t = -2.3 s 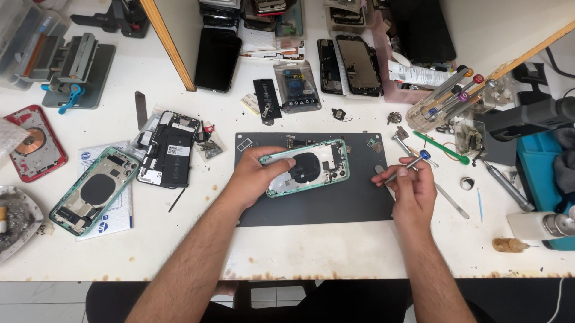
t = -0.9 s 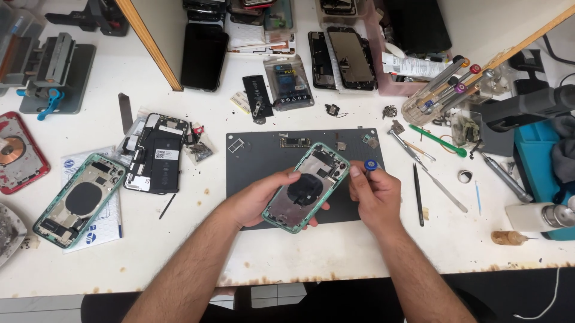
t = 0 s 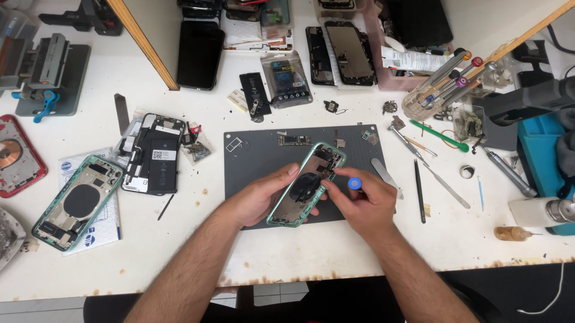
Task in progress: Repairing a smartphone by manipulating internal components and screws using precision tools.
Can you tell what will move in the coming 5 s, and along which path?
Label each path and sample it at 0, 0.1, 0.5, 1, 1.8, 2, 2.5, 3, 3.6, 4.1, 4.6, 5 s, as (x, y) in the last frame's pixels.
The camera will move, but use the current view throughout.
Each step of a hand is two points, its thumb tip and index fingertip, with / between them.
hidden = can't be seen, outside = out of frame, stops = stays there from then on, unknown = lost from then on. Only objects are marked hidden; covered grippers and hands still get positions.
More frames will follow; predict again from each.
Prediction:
mint green phone housing with glossy black coil: (306, 185) (308, 186) (309, 186) (308, 186) (307, 186) (303, 181) (295, 171) (297, 172) (302, 173) (301, 175) (301, 181) (302, 187)
blue-capped precision screwdriver: (354, 189) (352, 190) (354, 190) (361, 186) (357, 187) (366, 180) (376, 159) (381, 157) (386, 156) (386, 157) (425, 152) (392, 148)
left hand: (299, 169)/(320, 170) (300, 170)/(322, 173) (300, 172)/(323, 176) (299, 171)/(322, 172) (298, 170)/(323, 171) (292, 161)/(322, 172) (283, 146)/(313, 165) (289, 150)/(302, 148) (276, 164)/(290, 160) (289, 162)/(307, 168) (292, 166)/(301, 184) (287, 171)/(298, 183)
right hand: (327, 183)/(337, 170) (328, 182)/(337, 171) (330, 180)/(334, 175) (334, 179)/(337, 174) (330, 181)/(334, 175) (343, 176)/(343, 171) (378, 161)/(372, 144) (381, 157)/(389, 142) (379, 159)/(397, 141) (379, 159)/(398, 141) (417, 151)/(442, 139) (378, 153)/(400, 129)

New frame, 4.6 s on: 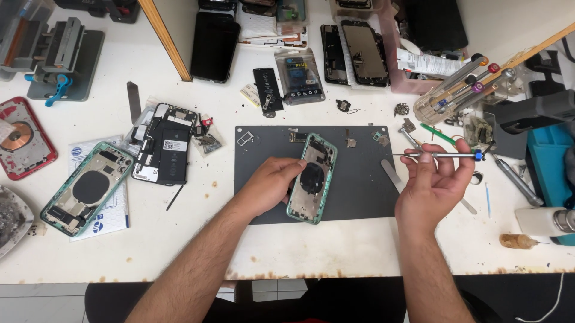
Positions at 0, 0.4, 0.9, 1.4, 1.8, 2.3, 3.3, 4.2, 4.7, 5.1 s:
mint green phone housing with glossy black coil: (312, 179) (312, 185) (310, 183) (312, 188) (312, 189) (304, 189) stops
blue-capped precision screwdriver: (440, 155) (408, 149) (358, 124) (342, 135) (353, 128) (418, 169) stops
silver precision screwdriver: hidden hidden hidden hidden hidden hidden (486, 95) (485, 96) (498, 110) (555, 95)
left hand: (304, 163)/(312, 182) (298, 168)/(309, 180) (318, 187)/(297, 153) (334, 199)/(295, 161) (335, 202)/(294, 161) (328, 195)/(284, 159) (327, 194)/(281, 159) (328, 191)/(282, 159) (328, 191)/(282, 158) (329, 196)/(283, 157)
right hand: (430, 154)/(456, 144) (392, 155)/(416, 131) (347, 136)/(388, 102) (333, 148)/(357, 117) (348, 140)/(390, 103) (423, 179)/(417, 169) (547, 153)/(548, 146) (507, 103)/(523, 85) (481, 95)/(476, 90) (551, 90)/outside

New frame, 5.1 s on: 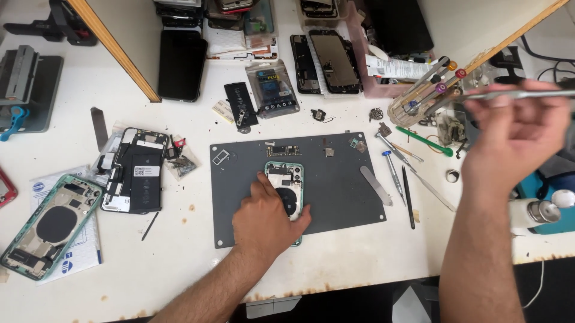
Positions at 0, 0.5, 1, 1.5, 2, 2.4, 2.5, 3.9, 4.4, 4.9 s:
mint green phone housing with glossy black coil: (284, 202) (287, 201) (277, 194) stops
silver precision screwdriver: (512, 95) (327, 139) (338, 160) (333, 162) (325, 167) (324, 166) (323, 165) (332, 160) (365, 141) (355, 145)
left hand: (308, 207)/(258, 173) (305, 217)/(273, 174) (281, 223)/(281, 172) (276, 221)/(280, 172) (275, 222)/(276, 173) (275, 223)/(276, 172) (274, 223)/(277, 172) (273, 222)/(277, 172) (280, 219)/(277, 172) (282, 219)/(277, 173)
right hand: (506, 92)/(529, 83) (314, 154)/(346, 110) (323, 175)/(350, 140) (322, 175)/(343, 143) (320, 177)/(331, 147) (320, 179)/(328, 148) (322, 177)/(334, 146) (324, 176)/(345, 138) (353, 157)/(354, 135) (348, 156)/(351, 141)

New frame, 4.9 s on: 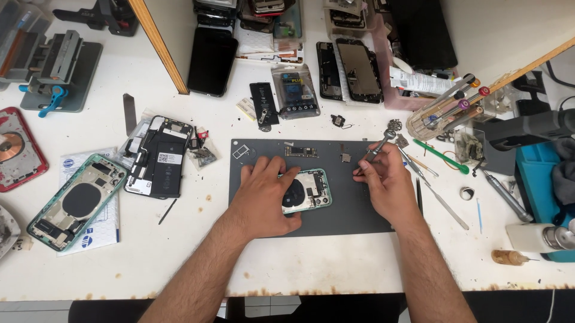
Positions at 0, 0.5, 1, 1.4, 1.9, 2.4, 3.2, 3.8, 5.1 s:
mint green phone housing with matte gray coil: (78, 202) (78, 202) (78, 202) (78, 202) (78, 202) (76, 207) (167, 193) (323, 245) (314, 229)
silver precision screwdriver: (373, 153) (383, 151) (355, 161) (378, 153) (382, 155) (374, 152) (399, 159) (418, 164) (394, 168)
left hand: (296, 218)/(295, 173) (296, 218)/(295, 173) (295, 220)/(295, 175) (296, 219)/(294, 174) (281, 209)/(274, 170) (107, 217)/(64, 193) (195, 213)/(154, 168) (335, 274)/(324, 224) (324, 264)/(301, 221)
right hand: (367, 163)/(370, 149) (371, 160)/(379, 143) (343, 174)/(355, 145) (362, 166)/(414, 133) (364, 166)/(410, 140) (359, 162)/(397, 131) (393, 163)/(392, 154) (417, 167)/(418, 159) (381, 177)/(419, 149)

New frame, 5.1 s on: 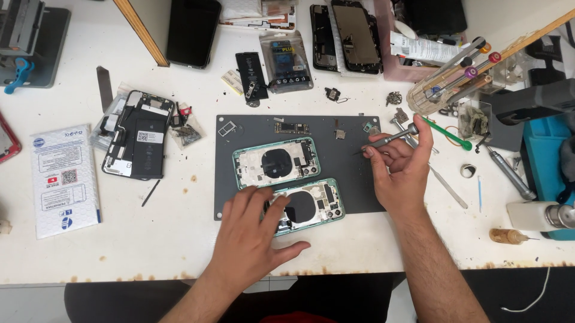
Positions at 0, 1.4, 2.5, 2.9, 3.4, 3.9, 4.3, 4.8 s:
silver precision screwdriver: (386, 141) (381, 139) (375, 144) (380, 139) stops
left hand: (309, 243)/(284, 199) (293, 246)/(248, 223) (293, 246)/(247, 223) (294, 246)/(247, 223) (288, 233)/(253, 214) (290, 230)/(267, 184) (289, 226)/(265, 187) (289, 227)/(264, 188)
right hand: (373, 151)/(414, 119) (369, 150)/(405, 119) (366, 154)/(394, 126) (372, 150)/(405, 118) stops

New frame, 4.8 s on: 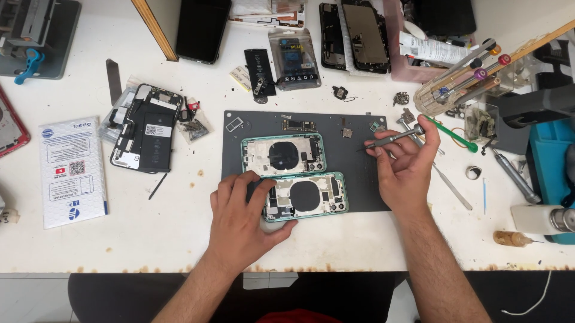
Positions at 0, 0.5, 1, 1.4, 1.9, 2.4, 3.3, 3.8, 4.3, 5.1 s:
silver precision screwdriver: (391, 139) (395, 140) (396, 139) (395, 139) (381, 178) (373, 185) (369, 186) (367, 185) (367, 183) (375, 181)
right hand: (381, 150)/(416, 121) (382, 150)/(418, 122) (383, 150)/(419, 122) (383, 150)/(419, 122) (363, 191)/(418, 158) (361, 194)/(400, 169) (358, 195)/(392, 171) (357, 193)/(389, 170) (358, 192)/(388, 168) (363, 192)/(403, 167)

